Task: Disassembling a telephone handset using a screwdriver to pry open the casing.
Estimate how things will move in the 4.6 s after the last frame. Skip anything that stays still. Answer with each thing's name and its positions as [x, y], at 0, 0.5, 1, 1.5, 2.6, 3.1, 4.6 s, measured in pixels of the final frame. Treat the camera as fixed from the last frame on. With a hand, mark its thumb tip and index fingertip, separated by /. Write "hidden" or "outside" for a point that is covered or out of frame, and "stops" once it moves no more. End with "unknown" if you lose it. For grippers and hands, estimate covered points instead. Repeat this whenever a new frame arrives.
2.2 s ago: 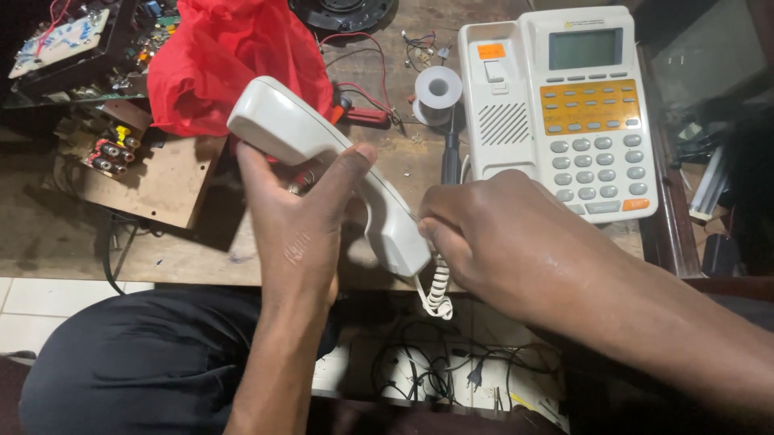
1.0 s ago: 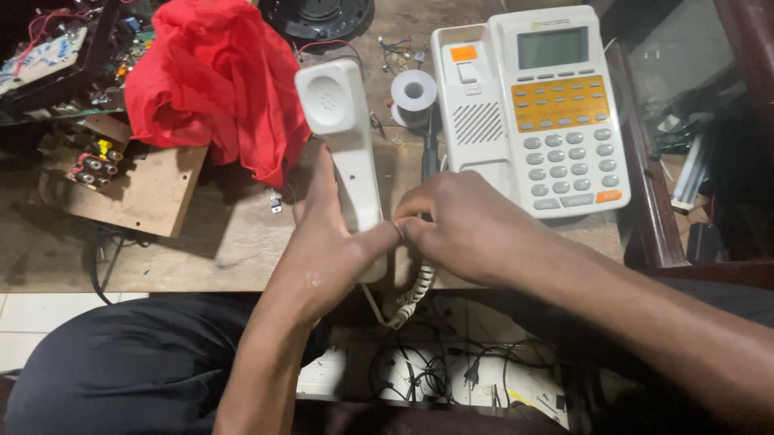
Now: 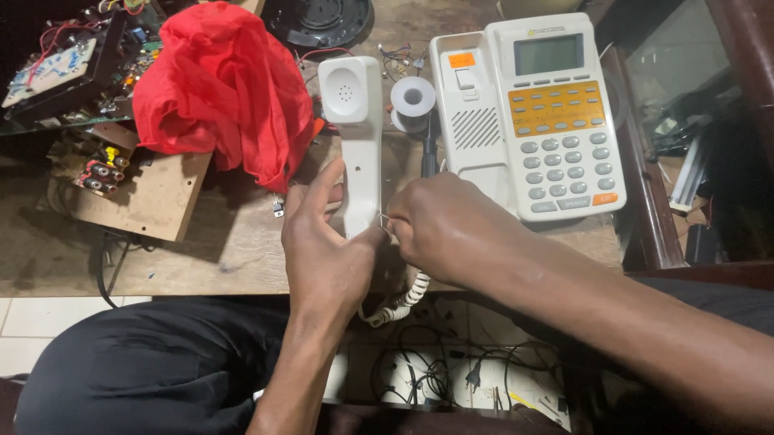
white corded telephone handset body: [360, 167] [362, 162] [320, 171] [300, 168] [298, 177] [285, 174] [278, 203]
white handset back cover: hidden hidden [322, 157] [303, 154] [298, 162] [286, 160] [276, 192]
small orange and grey screwdriver: [387, 224] [383, 212] [378, 200] [400, 213] hidden [401, 209] hidden
left hand: [379, 218]/[342, 157] [374, 229]/[348, 171] [392, 236]/[369, 204] [404, 215]/[346, 205] [393, 222]/[347, 185] [387, 196]/[355, 183] [380, 205]/[337, 200]
right hand: [400, 222]/[421, 249] [409, 233]/[415, 258] [392, 205]/[413, 235] [410, 218]/[440, 242] [435, 248]/[433, 241] [446, 227]/[426, 230] [402, 218]/[414, 251]

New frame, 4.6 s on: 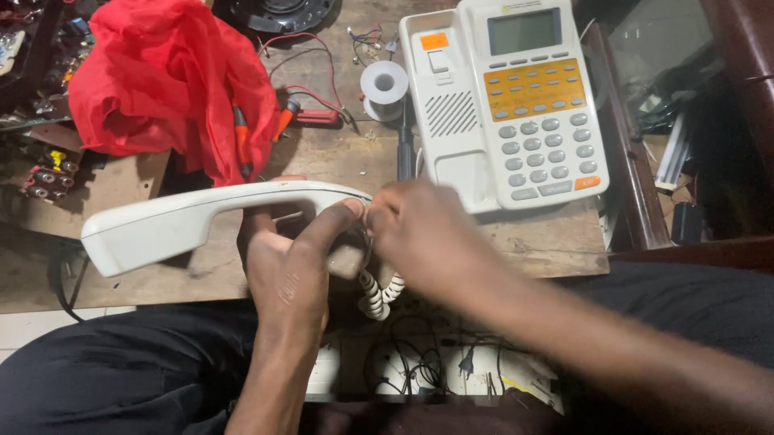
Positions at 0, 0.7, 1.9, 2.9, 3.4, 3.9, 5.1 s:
white corded telephone handset body: [239, 204] [261, 208] [280, 198] [368, 238] [395, 256] [381, 240] [304, 221]
white handset back cover: [236, 192] [253, 191] [277, 173] [381, 228] hidden hidden hidden
small orange and grey screwdriver: hidden [388, 223] [392, 177] [406, 195] [416, 205] [425, 202] [398, 219]
left hand: [350, 201]/[307, 197] [366, 230]/[328, 191] [383, 249]/[351, 165] [342, 208]/[315, 160] [387, 217]/[337, 184] [346, 215]/[314, 144] [257, 160]/[256, 165]
right hand: [377, 212]/[391, 247] [391, 227]/[416, 252] [346, 248]/[335, 175] [390, 271]/[378, 253] [433, 245]/[409, 257] [404, 223]/[370, 237] [384, 277]/[355, 261]

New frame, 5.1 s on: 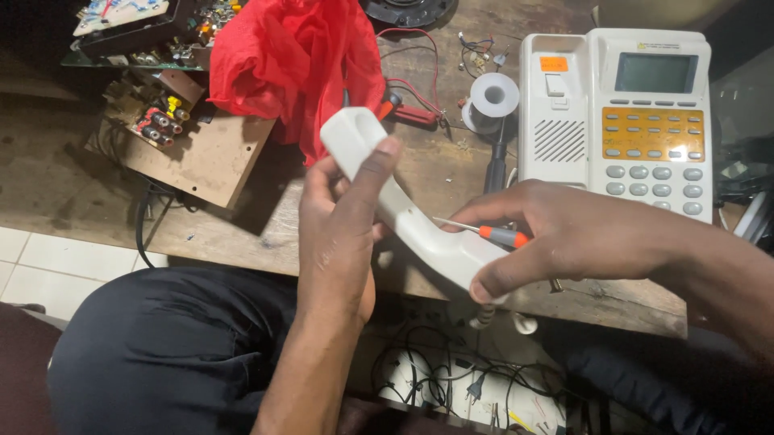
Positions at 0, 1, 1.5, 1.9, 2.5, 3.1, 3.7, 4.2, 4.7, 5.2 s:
white corded telephone handset body: [405, 217] [428, 235] [450, 245] [455, 258] [458, 251] [459, 234] [447, 241] [440, 231] [422, 240] [413, 247]
white handset back cover: hidden [415, 232] [433, 227] [438, 227] [444, 224] [452, 221] [446, 222] [440, 219] [425, 226] [409, 234]
small orange and grey screwdriver: [498, 236] [456, 226] [482, 189] [490, 203] [496, 211] hidden hidden [468, 237] [461, 240] [450, 234]
left hand: [387, 148]/[366, 151] [416, 166]/[426, 176] [457, 198]/[424, 144] [464, 206]/[444, 170] [466, 208]/[451, 170] [467, 237]/[427, 165] [464, 237]/[423, 167] [455, 244]/[418, 192] [456, 234]/[419, 214] [428, 239]/[425, 189]
right hand: [478, 292]/[436, 266] [451, 232]/[435, 222] [486, 195]/[475, 184] [503, 209]/[491, 206] [509, 224]/[521, 251] [526, 253]/[517, 263] [519, 226]/[527, 235] [480, 246]/[475, 255] [468, 247]/[456, 239] [456, 249]/[440, 228]

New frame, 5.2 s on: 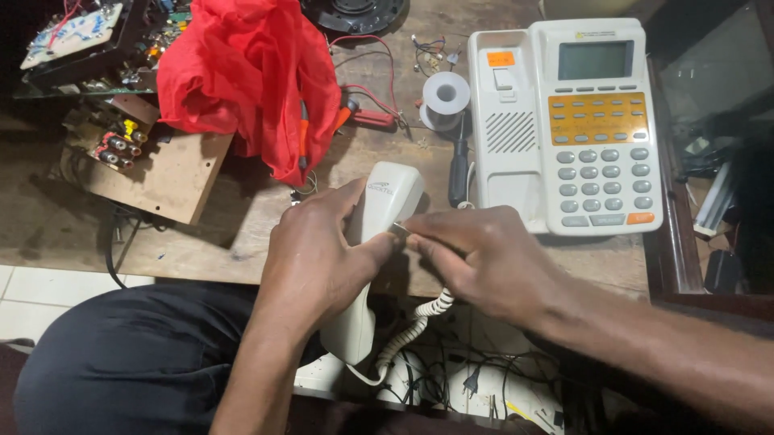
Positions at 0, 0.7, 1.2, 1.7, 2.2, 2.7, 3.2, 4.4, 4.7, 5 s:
white corded telephone handset body: [375, 248] [385, 239] [369, 262] [375, 265] [372, 267] [391, 269] [418, 278] [420, 261] [384, 237] [388, 242]
white handset back cover: [370, 236] [387, 225] [368, 277] [348, 332] [348, 331] [376, 261] [402, 273] [404, 253] [373, 228] [374, 231]
small orange and grey screwdriver: [409, 232] [414, 236] [416, 237] [419, 238] [422, 239] [414, 227] [420, 230] [449, 190] [458, 178] [444, 195]
left hand: [387, 239]/[384, 191] [398, 254]/[380, 207] [390, 257]/[382, 222] [399, 256]/[392, 214] [400, 259]/[372, 238] [415, 234]/[413, 203] [422, 244]/[436, 198] [413, 225]/[411, 200] [396, 226]/[396, 137] [407, 232]/[400, 150]
right hand: [415, 246]/[399, 228] [424, 239]/[419, 256] [406, 235]/[400, 232] [427, 230]/[442, 230] [427, 238]/[440, 233] [421, 234]/[446, 246] [429, 244]/[439, 246] [471, 213]/[511, 258] [460, 180]/[460, 203] [452, 198]/[455, 223]

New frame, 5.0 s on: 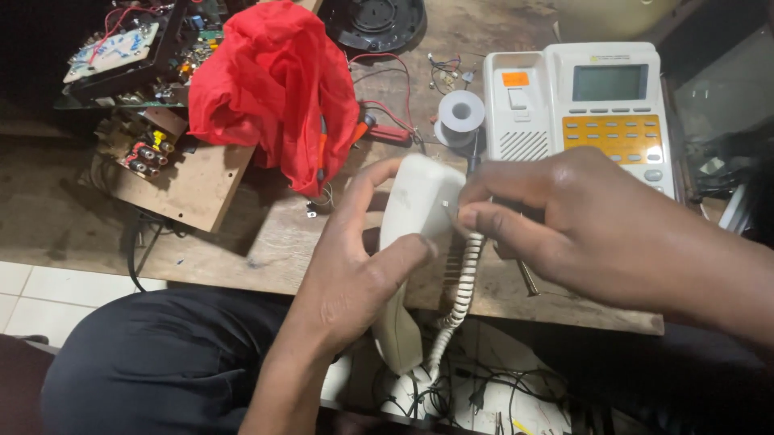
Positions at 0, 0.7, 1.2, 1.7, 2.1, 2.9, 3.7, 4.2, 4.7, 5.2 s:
white corded telephone handset body: [404, 256] [411, 260] [401, 263] [402, 288] [414, 267] [407, 261] [430, 268] [423, 273] [442, 264] [474, 256]
white handset back cover: [391, 245] [410, 244] [401, 244] [392, 274] [414, 250] [400, 247] [395, 273] [382, 272] [381, 283] [345, 249]
small orange and grey screwdriver: [460, 211] [445, 224] [437, 231] [432, 228] [456, 241] [499, 204] [501, 190] [502, 185] [515, 172] [522, 162]
left hand: [423, 247]/[418, 166] [440, 244]/[411, 206] [440, 247]/[407, 214] [441, 258]/[428, 225] [453, 252]/[417, 216] [455, 256]/[421, 193] [435, 259]/[424, 191] [405, 258]/[416, 179] [377, 228]/[402, 192] [335, 179]/[354, 142]
right hand: [468, 215]/[469, 239] [489, 275]/[458, 230] [438, 232]/[430, 260] [432, 241]/[442, 255] [456, 251]/[477, 272] [471, 230]/[497, 231] [458, 237]/[421, 201] [453, 249]/[433, 203] [476, 219]/[438, 184] [546, 201]/[458, 180]

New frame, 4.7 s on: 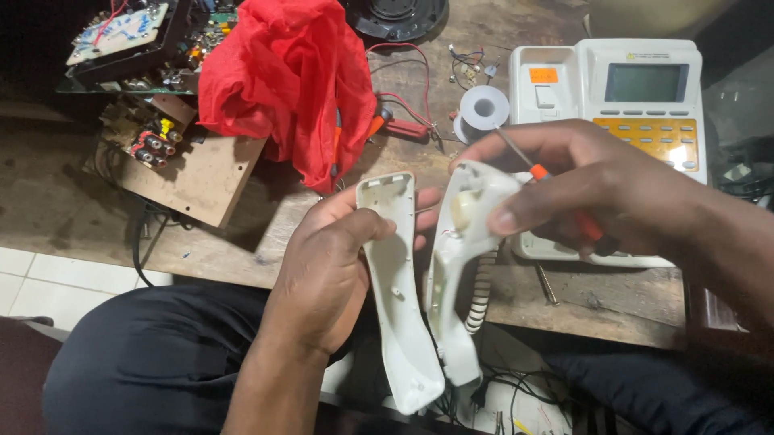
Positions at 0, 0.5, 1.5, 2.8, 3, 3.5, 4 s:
white corded telephone handset body: [457, 268] [491, 261] [445, 238] [390, 216] stops
white handset back cover: [397, 290] [358, 252] [372, 170] [372, 170] [372, 170] [367, 170] [266, 127]
small orange and grey screwdriver: [544, 178] [552, 167] [529, 181] [490, 222] [434, 262] [419, 248] [434, 249]
left hand: [394, 232]/[421, 193] [351, 178]/[371, 139] [430, 298]/[427, 260] [328, 249]/[332, 175] [269, 254]/[270, 203] [284, 194]/[293, 190] [177, 170]/[163, 159]
right hand: [501, 226]/[459, 186] [578, 210]/[480, 183] [522, 200]/[456, 160] [486, 244]/[482, 222] [451, 276]/[436, 262] [433, 252]/[446, 255] [505, 203]/[507, 203]

